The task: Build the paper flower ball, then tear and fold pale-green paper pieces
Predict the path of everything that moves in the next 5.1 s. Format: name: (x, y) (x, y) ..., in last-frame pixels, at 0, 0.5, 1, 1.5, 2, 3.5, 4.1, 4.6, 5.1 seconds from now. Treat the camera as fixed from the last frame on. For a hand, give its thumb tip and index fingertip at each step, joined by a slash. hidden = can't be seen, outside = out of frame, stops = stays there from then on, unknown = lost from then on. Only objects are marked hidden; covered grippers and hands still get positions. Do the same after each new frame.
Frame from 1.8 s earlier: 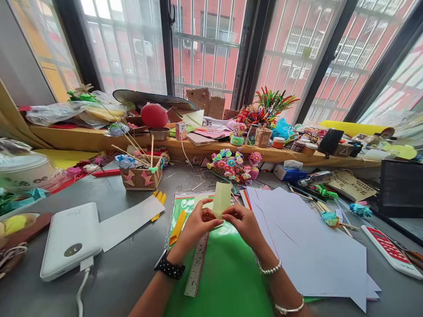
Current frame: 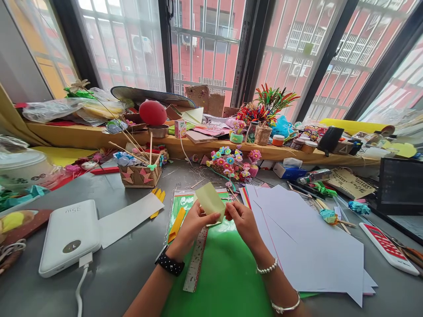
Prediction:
pale-green paper piece: (211, 201) (208, 197) (212, 200) (216, 205) (218, 214) (219, 227) (217, 229) (217, 230) (219, 227)
left hand: (221, 213)/(215, 202) (219, 209)/(214, 201) (222, 213)/(213, 202) (225, 221)/(219, 204) (222, 210)/(222, 208) (217, 206)/(218, 207) (214, 204)/(216, 209) (219, 208)/(219, 212) (221, 211)/(220, 206)
right hand: (227, 204)/(225, 216) (218, 216)/(220, 222) (223, 209)/(225, 216) (229, 203)/(226, 214) (224, 208)/(224, 208) (225, 211)/(219, 207) (223, 214)/(213, 208) (220, 213)/(221, 217) (223, 210)/(223, 215)

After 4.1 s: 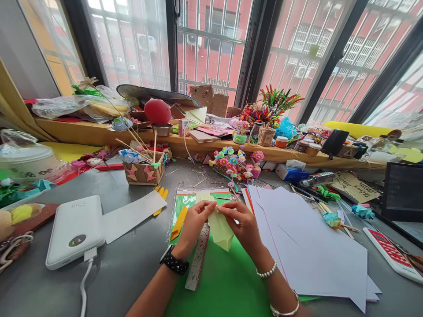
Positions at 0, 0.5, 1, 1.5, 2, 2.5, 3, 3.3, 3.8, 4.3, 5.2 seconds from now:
pale-green paper piece: (220, 228) (219, 230) (222, 226) (220, 229) (221, 232) (220, 238) (218, 243) (217, 240) (217, 235) (217, 240) (216, 198)
left hand: (218, 203)/(219, 209) (222, 208)/(222, 212) (225, 211)/(223, 205) (225, 213)/(220, 203) (228, 217)/(222, 205) (228, 221)/(221, 207) (230, 228)/(226, 213) (230, 223)/(224, 210) (226, 217)/(219, 204) (228, 222)/(222, 206) (217, 204)/(208, 195)
right hand: (226, 214)/(216, 207) (223, 212)/(223, 217) (226, 210)/(226, 214) (226, 212)/(227, 215) (226, 212)/(227, 215) (224, 214)/(227, 218) (221, 221)/(229, 225) (221, 216)/(229, 222) (219, 215)/(230, 225) (224, 216)/(229, 221) (224, 209)/(219, 215)

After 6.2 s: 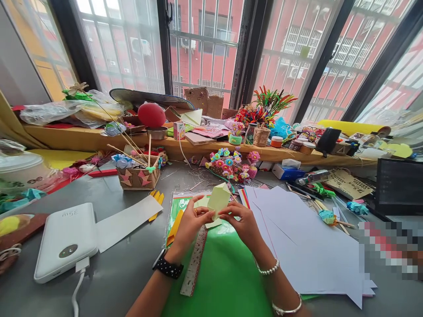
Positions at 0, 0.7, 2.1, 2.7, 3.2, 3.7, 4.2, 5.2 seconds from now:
pale-green paper piece: (219, 200) (217, 202) (212, 202) (211, 202) (213, 203) (206, 199) (208, 200) (213, 212)
left hand: (217, 211)/(206, 197) (222, 218)/(212, 202) (220, 214)/(211, 202) (217, 211)/(209, 201) (219, 212)/(209, 202) (214, 207)/(204, 200) (215, 208)/(205, 199) (203, 201)/(201, 196)
right hand: (220, 215)/(219, 216) (221, 213)/(221, 216) (217, 216)/(219, 223) (215, 220)/(218, 227) (223, 211)/(220, 219) (233, 201)/(226, 208) (231, 202)/(225, 208) (226, 215)/(228, 221)

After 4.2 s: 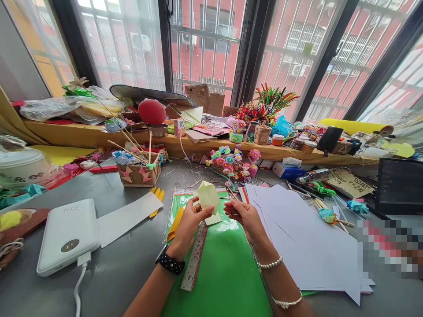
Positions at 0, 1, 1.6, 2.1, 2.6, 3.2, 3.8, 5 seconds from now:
pale-green paper piece: (208, 197) (213, 209) (219, 210) (219, 211) (217, 212) (220, 211) (217, 213) (218, 217)
left hand: (215, 205)/(205, 197) (204, 198)/(201, 194) (213, 204)/(208, 201) (214, 208)/(215, 203) (214, 201)/(218, 204) (214, 208)/(215, 204) (213, 204)/(216, 206) (216, 209)/(217, 208)
right hand: (231, 200)/(225, 205) (226, 212)/(228, 218) (228, 207)/(228, 208) (230, 206)/(225, 203) (228, 208)/(223, 205) (230, 206)/(225, 202) (229, 210)/(222, 207) (224, 210)/(222, 210)

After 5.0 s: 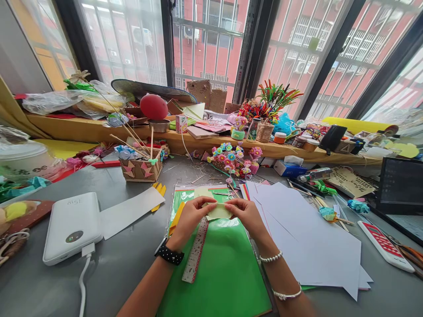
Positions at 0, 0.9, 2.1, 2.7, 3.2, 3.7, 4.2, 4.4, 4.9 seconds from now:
pale-green paper piece: (219, 212) (219, 212) (220, 212) (222, 211) (221, 218) (213, 198) (218, 204) stops
left hand: (217, 204)/(218, 204) (216, 203)/(217, 205) (217, 203)/(220, 207) (217, 204)/(218, 209) (220, 212)/(222, 214) (215, 200)/(215, 201) (215, 201)/(214, 197) stops
right hand: (225, 205)/(223, 206) (225, 204)/(223, 206) (225, 205)/(226, 209) (228, 202)/(228, 207) (223, 206)/(224, 211) (214, 213)/(213, 212) (224, 205)/(224, 215) (224, 205)/(224, 215) (230, 201)/(225, 197)

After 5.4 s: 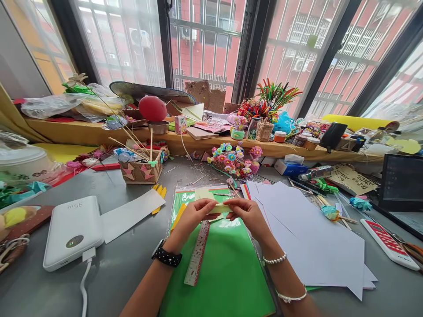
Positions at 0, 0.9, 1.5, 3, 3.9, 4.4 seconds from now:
pale-green paper piece: (220, 209) (221, 209) (220, 210) (214, 207) (221, 221) (222, 220)
left hand: (218, 203)/(219, 205) (221, 206)/(221, 206) (219, 206)/(220, 207) (214, 201)/(209, 193) (226, 214)/(217, 205) (227, 215)/(223, 206)
right hand: (229, 205)/(224, 204) (225, 205)/(223, 206) (224, 206)/(222, 207) (219, 211)/(219, 216) (221, 207)/(220, 211) (223, 206)/(221, 210)

